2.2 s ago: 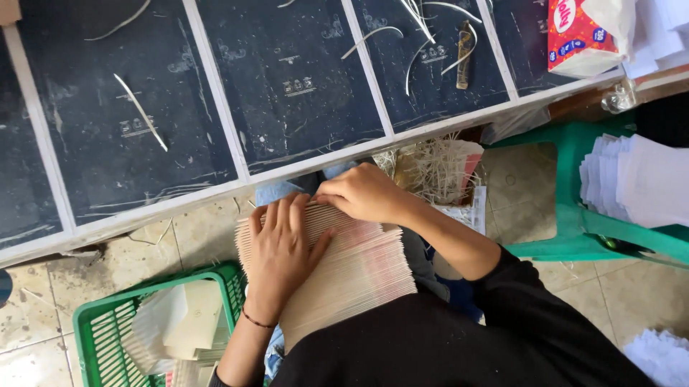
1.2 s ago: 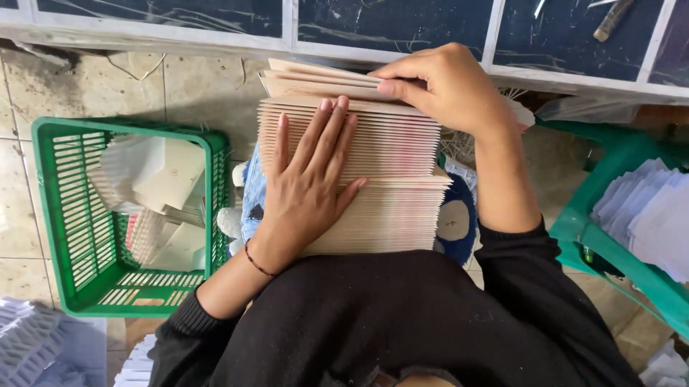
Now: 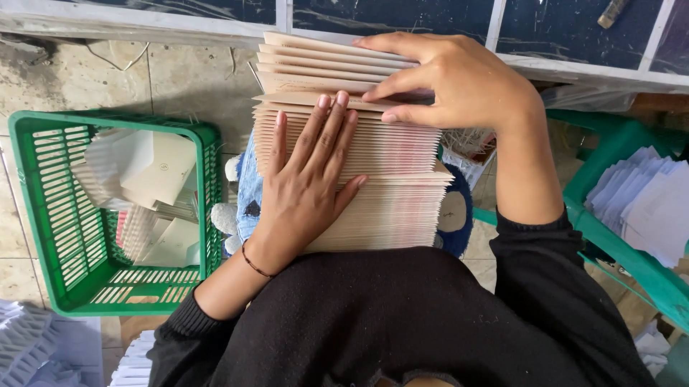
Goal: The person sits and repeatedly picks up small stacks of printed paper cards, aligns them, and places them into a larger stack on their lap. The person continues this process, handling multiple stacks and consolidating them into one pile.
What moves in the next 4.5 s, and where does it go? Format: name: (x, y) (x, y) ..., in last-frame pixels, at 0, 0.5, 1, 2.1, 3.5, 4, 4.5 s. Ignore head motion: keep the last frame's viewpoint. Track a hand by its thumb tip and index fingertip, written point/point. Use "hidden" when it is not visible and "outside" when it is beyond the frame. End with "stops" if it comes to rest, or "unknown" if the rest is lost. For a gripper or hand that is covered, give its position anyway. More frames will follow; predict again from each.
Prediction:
stack of cream and pink printed cards: (348, 113) (349, 114) (348, 112) (349, 104) (346, 101) stops
right hand: (387, 114)/(368, 98) (388, 106)/(372, 97) (388, 131)/(372, 97) (384, 131)/(378, 106) (391, 118)/(383, 113) (391, 161)/(389, 119) (392, 123)/(386, 131)

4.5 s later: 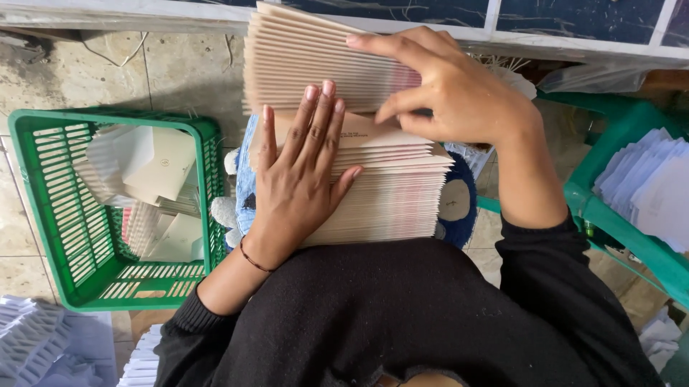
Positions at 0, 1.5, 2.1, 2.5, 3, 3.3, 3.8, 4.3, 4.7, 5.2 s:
stack of cream and pink printed cards: (339, 84) (335, 88) (336, 86) (337, 87) (337, 89) (338, 88) (335, 63) (320, 75) (344, 54) (446, 19)
thick stack of cream and pink printed cards: (357, 204) (354, 203) (355, 203) (356, 202) (355, 201) (355, 201) (361, 189) (365, 190) (364, 179) (358, 122)
left hand: (366, 164)/(343, 103) (364, 160)/(342, 101) (365, 160)/(334, 97) (368, 159)/(335, 95) (368, 161)/(336, 97) (368, 164)/(344, 104) (382, 217)/(378, 137) (357, 229)/(373, 151) (350, 190)/(387, 164) (338, 188)/(385, 76)
right hand: (387, 108)/(380, 117) (392, 150)/(385, 125) (397, 143)/(382, 144) (399, 163)/(390, 150) (395, 162)/(388, 149) (395, 162)/(387, 148) (401, 119)/(380, 120) (330, 115)/(345, 31) (369, 76)/(394, 24) unknown

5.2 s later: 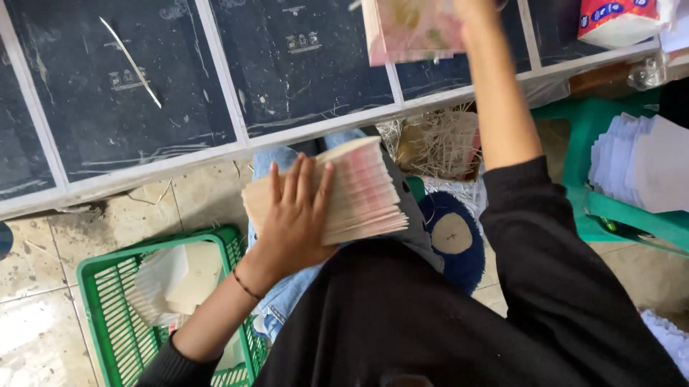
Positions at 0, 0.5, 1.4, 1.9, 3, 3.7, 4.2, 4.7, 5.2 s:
stack of cream and pink printed cards: (359, 116) (427, 68) (427, 68) (427, 68) hidden hidden hidden hidden hidden
thick stack of cream and pink printed cards: (326, 199) (328, 219) (327, 218) (328, 221) (326, 217) stops
left hand: (329, 253)/(330, 163) (331, 241)/(330, 188) (336, 257)/(334, 194) (335, 250)/(336, 196) stops

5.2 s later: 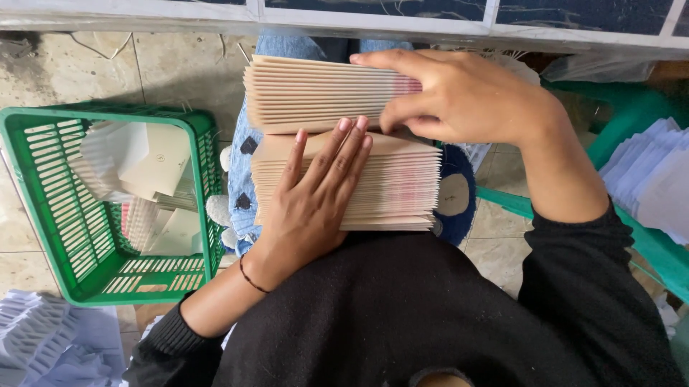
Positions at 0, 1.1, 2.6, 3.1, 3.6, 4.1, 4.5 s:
right hand: (406, 115)/(392, 126) (402, 166)/(393, 125) (406, 178)/(397, 129) (407, 155)/(405, 135) (405, 180)/(404, 151) (402, 149)/(405, 142) (404, 186)/(412, 144)

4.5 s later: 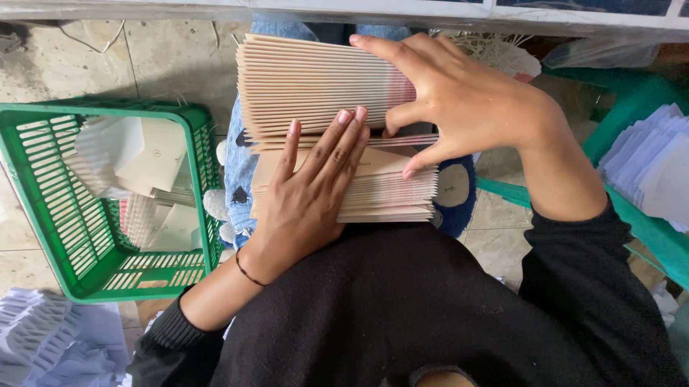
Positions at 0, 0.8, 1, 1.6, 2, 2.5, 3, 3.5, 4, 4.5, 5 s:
thick stack of cream and pink printed cards: (338, 133) (339, 136) (341, 132) (340, 124) (340, 121) (335, 120) (339, 132) (343, 149) stops
left hand: (341, 197)/(369, 130) (332, 199)/(373, 134) (326, 201)/(377, 139) (341, 198)/(365, 165) (343, 178)/(359, 162) (333, 182)/(354, 159) (339, 180)/(378, 153) (341, 173)/(362, 162) (333, 169)/(355, 117) (337, 180)/(356, 121) (339, 186)/(356, 125)
right hand: (402, 177)/(410, 133) (405, 166)/(403, 137) (406, 163)/(402, 134) (395, 112)/(400, 114) (392, 117)/(391, 117) (392, 116)/(394, 117) (396, 152)/(389, 119) (376, 106)/(359, 78) (380, 115)/(364, 96) (381, 104)/(361, 75) (381, 86)/(360, 105)

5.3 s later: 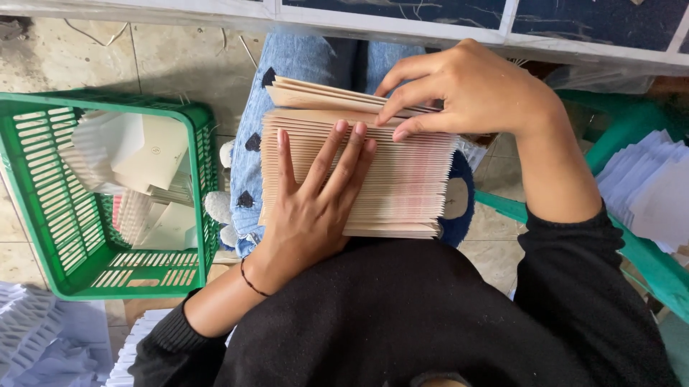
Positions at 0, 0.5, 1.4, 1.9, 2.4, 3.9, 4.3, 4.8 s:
thick stack of cream and pink printed cards: (357, 164) (358, 159) (357, 151) stops
right hand: (396, 135)/(380, 125) (396, 122)/(381, 111) (397, 123)/(377, 111) (401, 138)/(376, 112) (400, 145)/(378, 121) (408, 122)/(391, 128) (406, 164)/(394, 134) (407, 153)/(397, 134)

